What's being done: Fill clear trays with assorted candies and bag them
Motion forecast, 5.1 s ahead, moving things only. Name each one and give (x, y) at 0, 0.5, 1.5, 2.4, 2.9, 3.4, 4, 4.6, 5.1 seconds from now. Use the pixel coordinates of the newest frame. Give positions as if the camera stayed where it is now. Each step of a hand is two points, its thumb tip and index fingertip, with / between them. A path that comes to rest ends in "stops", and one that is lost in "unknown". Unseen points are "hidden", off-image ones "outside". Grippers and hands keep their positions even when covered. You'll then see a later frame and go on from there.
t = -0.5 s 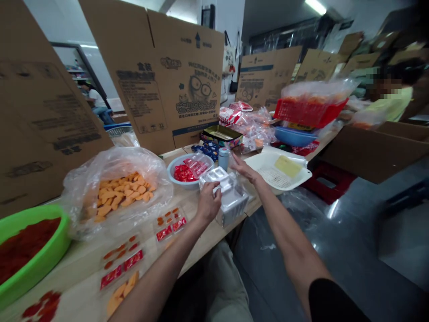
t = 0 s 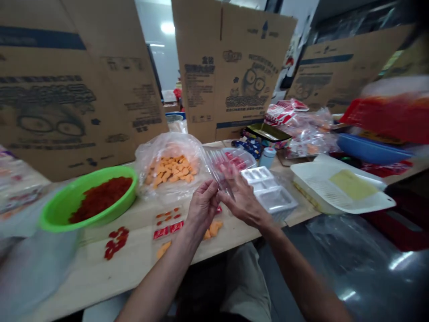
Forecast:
clear plastic tray lid: (218, 172) (154, 223) (151, 228) (162, 231) (165, 231) (143, 241) stops
clear plastic tray lid: (221, 172) (175, 213) (173, 219) (197, 205) (209, 199) (182, 218) (194, 212) (201, 206) (198, 210)
clear plastic tray lid: (222, 172) (172, 214) (170, 220) (194, 207) (205, 200) (181, 219) (195, 213) (202, 207) (200, 210)
right hand: (216, 194)/(220, 167) (161, 233)/(160, 206) (158, 237)/(152, 219) unknown

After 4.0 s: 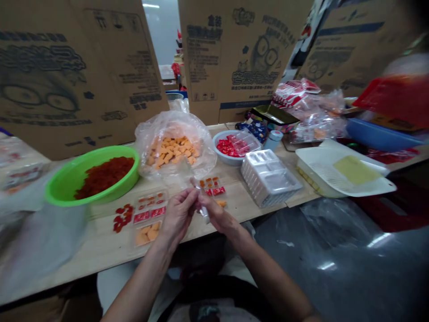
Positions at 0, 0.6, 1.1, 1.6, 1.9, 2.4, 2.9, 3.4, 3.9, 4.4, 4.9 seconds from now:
clear plastic tray lid: (198, 192) (205, 187) (201, 191) (213, 188) (214, 189) (206, 189) (212, 193) (212, 200) (211, 208) (223, 198) (223, 198)
clear plastic tray lid: (200, 192) (207, 187) (205, 190) (217, 190) (218, 191) (233, 182) (290, 171) (272, 172) hidden hidden hidden
left hand: (200, 193)/(201, 194) (208, 190)/(208, 191) (207, 192)/(207, 195) (216, 184)/(214, 183) (218, 186)/(216, 183) (199, 184)/(198, 186) (204, 202)/(204, 202) (207, 208)/(205, 198) (196, 200)/(198, 189) (173, 223)/(167, 211) (50, 257)/(50, 262)
right hand: (198, 198)/(188, 183) (209, 191)/(198, 178) (207, 193)/(195, 181) (217, 183)/(200, 179) (220, 183)/(201, 177) (234, 177)/(218, 166) (300, 149)/(293, 143) (220, 204)/(217, 189) (210, 204)/(209, 191) unknown

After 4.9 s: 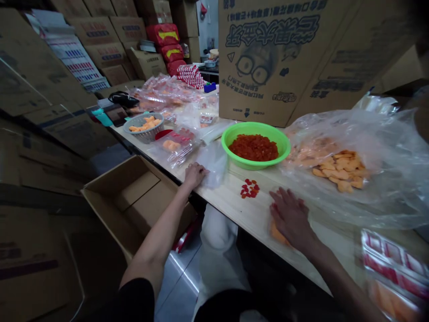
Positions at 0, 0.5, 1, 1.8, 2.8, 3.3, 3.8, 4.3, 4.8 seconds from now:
clear tray filled with candies: (282, 224) (282, 224) (282, 224) (282, 224) (282, 224) (288, 212) (380, 304) (336, 281) (321, 256)
clear plastic tray lid: (294, 212) (294, 212) (294, 212) (294, 212) (294, 212) (289, 211) (385, 303) (339, 280) (324, 255)
small clear plastic bag: (212, 165) (211, 170) (211, 175) (213, 174) (266, 197) (274, 196) (304, 222) (317, 224) (307, 227)
left hand: (207, 172)/(205, 174) (219, 191)/(217, 187) (222, 202)/(225, 199) (214, 195)/(215, 193) (260, 214)/(284, 203) (270, 217)/(283, 201) (285, 220)/(304, 206) (301, 231)/(349, 229) (294, 243)/(344, 241)
right hand: (276, 207)/(272, 195) (225, 191)/(224, 184) unknown

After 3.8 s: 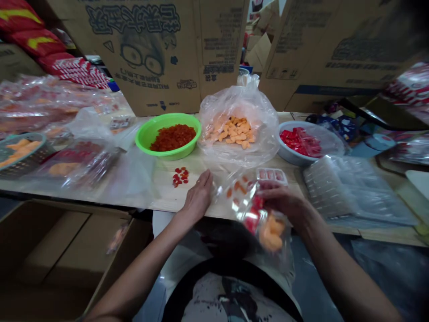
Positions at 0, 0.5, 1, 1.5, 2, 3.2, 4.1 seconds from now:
clear tray filled with candies: (257, 215) (245, 216) (234, 205) (226, 203) (223, 207) (215, 203) (208, 181)
clear plastic tray lid: (257, 213) (245, 214) (234, 203) (226, 201) (223, 205) (215, 201) (208, 179)
small clear plastic bag: (225, 186) (226, 184) (225, 189) (220, 189) (218, 192) (214, 195) (207, 178)
left hand: (204, 192)/(214, 175) (211, 195)/(227, 179) (212, 206)/(231, 188) (229, 237)/(226, 198) (223, 235)/(218, 204) (219, 233)/(218, 207) (206, 206)/(203, 198)
right hand: (257, 199)/(249, 192) (251, 201)/(246, 196) (239, 193)/(237, 177) (236, 197)/(234, 190) (215, 190)/(213, 184) (227, 190)/(227, 191) (204, 185)/(203, 182)

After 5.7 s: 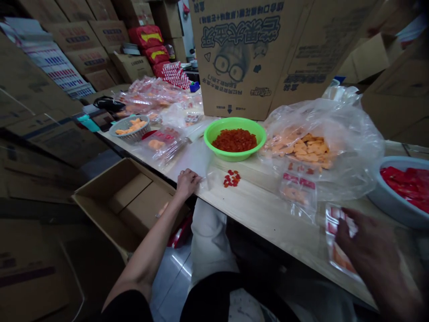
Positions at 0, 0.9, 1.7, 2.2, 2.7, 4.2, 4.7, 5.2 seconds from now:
clear tray filled with candies: (342, 240) (342, 240) (342, 240) (354, 246) (371, 255) (310, 253) (319, 263) (361, 277)
clear plastic tray lid: (340, 237) (340, 237) (340, 237) (353, 243) (370, 252) (309, 250) (318, 260) (360, 273)
small clear plastic bag: (198, 165) (269, 190) (292, 194) (310, 197) (284, 178) (314, 213) (333, 220) (381, 249)
left hand: (201, 177)/(199, 179) (263, 208)/(271, 198) (278, 216)/(286, 226) (299, 235)/(331, 224) (273, 183)/(285, 172) (274, 209)/(317, 210) (286, 210)/(351, 218) (311, 255)/(388, 277)
right hand: (337, 219)/(333, 208) (294, 211)/(287, 193) (312, 218)/(305, 198) unknown

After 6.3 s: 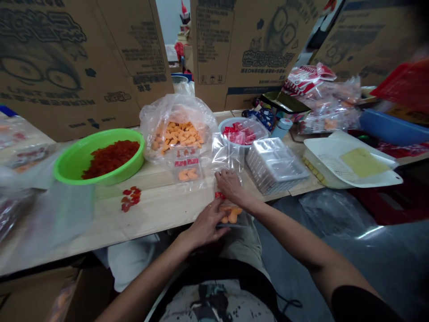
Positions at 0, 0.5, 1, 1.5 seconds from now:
clear tray filled with candies: (229, 201) (229, 199) (237, 193) (232, 191)
clear plastic tray lid: (229, 199) (229, 197) (237, 191) (232, 189)
small clear plastic bag: (228, 174) (228, 175) (236, 181) (232, 183)
left hand: (228, 230)/(233, 212) (228, 228)/(232, 213) (230, 228)/(228, 212) (226, 210)/(231, 204)
right hand: (223, 181)/(220, 179) (222, 179)/(218, 176) (232, 184)/(229, 180) (242, 181)/(238, 178)

